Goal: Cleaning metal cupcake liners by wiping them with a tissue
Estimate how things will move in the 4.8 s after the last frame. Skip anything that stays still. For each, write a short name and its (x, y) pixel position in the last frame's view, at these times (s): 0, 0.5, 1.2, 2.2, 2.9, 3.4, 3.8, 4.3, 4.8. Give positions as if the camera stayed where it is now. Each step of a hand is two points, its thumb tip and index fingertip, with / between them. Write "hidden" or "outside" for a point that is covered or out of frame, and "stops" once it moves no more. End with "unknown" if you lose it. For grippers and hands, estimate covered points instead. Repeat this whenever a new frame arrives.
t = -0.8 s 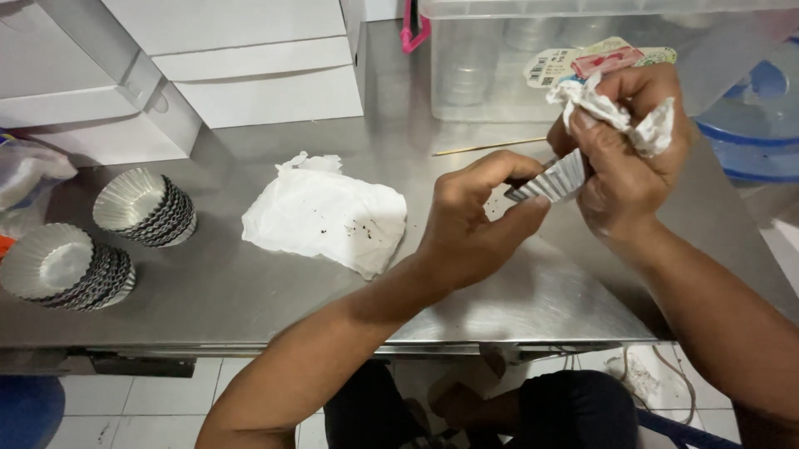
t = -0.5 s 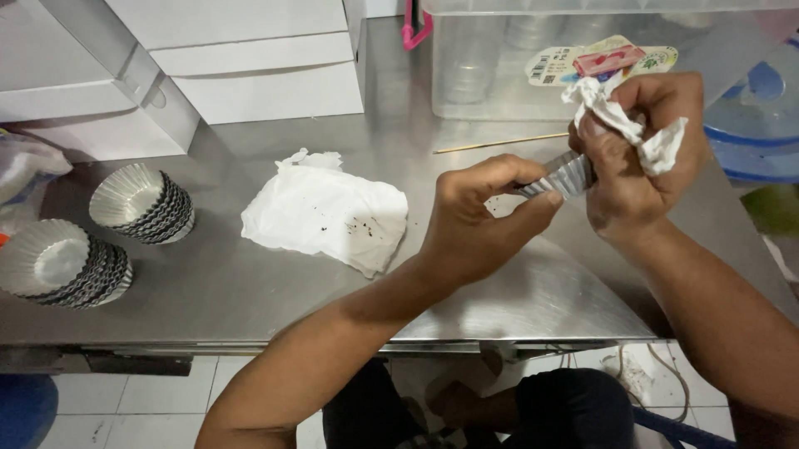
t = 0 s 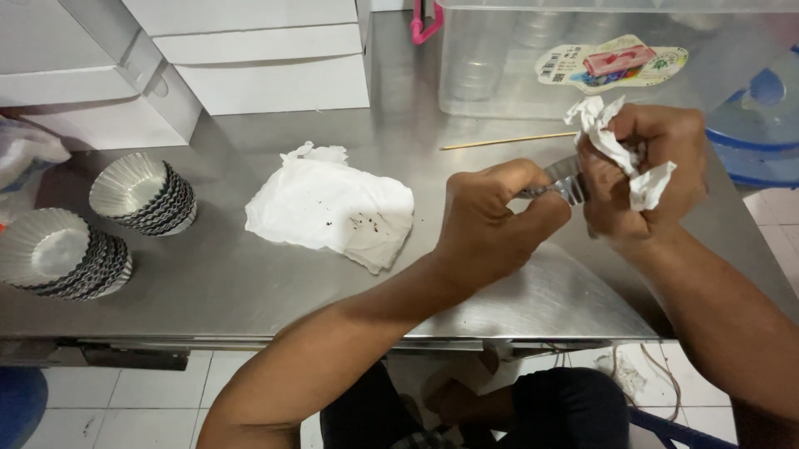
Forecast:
fluted metal cupcake liner: (554, 183) (577, 185) (568, 191) (580, 193) (566, 195) (509, 166) (533, 151) (522, 174) (500, 150)
crumpled white tissue: (618, 150) (645, 132) (619, 152) (648, 148) (638, 135) (551, 165) (628, 95) (560, 128) (551, 135)
left hand: (550, 200)/(543, 212) (549, 178)/(547, 211) (552, 202)/(533, 219) (570, 200)/(566, 214) (583, 219)/(580, 202) (531, 181)/(528, 169) (544, 181)/(519, 174) (552, 202)/(545, 188) (534, 178)/(526, 154)
right hand: (585, 147)/(604, 166) (612, 102)/(642, 108) (579, 138)/(601, 160) (603, 150)/(617, 150) (606, 118)/(630, 99) (524, 166)/(534, 150) (607, 98)/(616, 90) (540, 130)/(551, 132) (537, 147)/(550, 140)

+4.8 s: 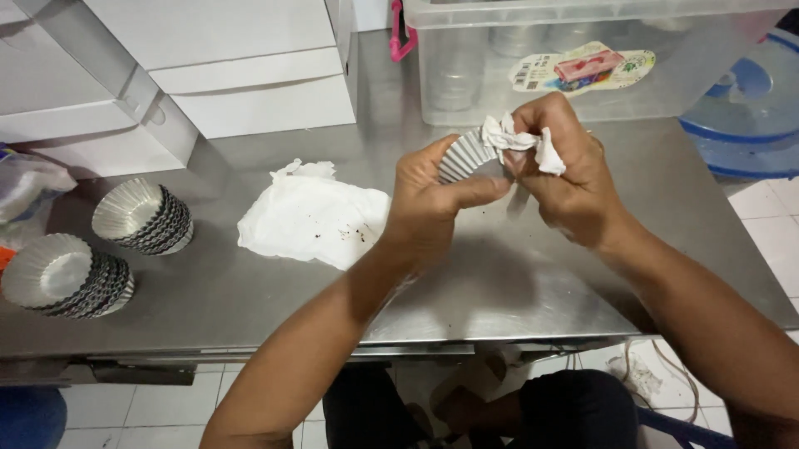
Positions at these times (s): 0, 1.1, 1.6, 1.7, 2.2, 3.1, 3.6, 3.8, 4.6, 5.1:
fluted metal cupcake liner: (473, 158) (485, 154) (516, 183) (527, 191) (473, 192) (454, 177) (451, 177) (452, 184) (455, 177) (445, 182)
crumpled white tissue: (521, 141) (568, 100) (550, 118) (560, 113) (476, 138) (449, 179) (443, 189) (450, 169) (443, 170) (439, 171)
left hand: (506, 184)/(497, 161) (464, 130)/(467, 128) (547, 185)/(529, 183) (539, 170)/(547, 183) (470, 138)/(495, 173) (446, 125)/(468, 165) (444, 123)/(449, 176) (453, 132)/(447, 173) (451, 137)/(442, 180) (442, 133)/(435, 171)
right hand: (508, 153)/(521, 146) (552, 100)/(564, 98) (540, 126)/(548, 134) (564, 108)/(555, 105) (492, 172)/(505, 173) (463, 211)/(459, 199) (478, 225)/(452, 229) (459, 211)/(458, 185) (456, 223)/(440, 190) (458, 204)/(449, 187)

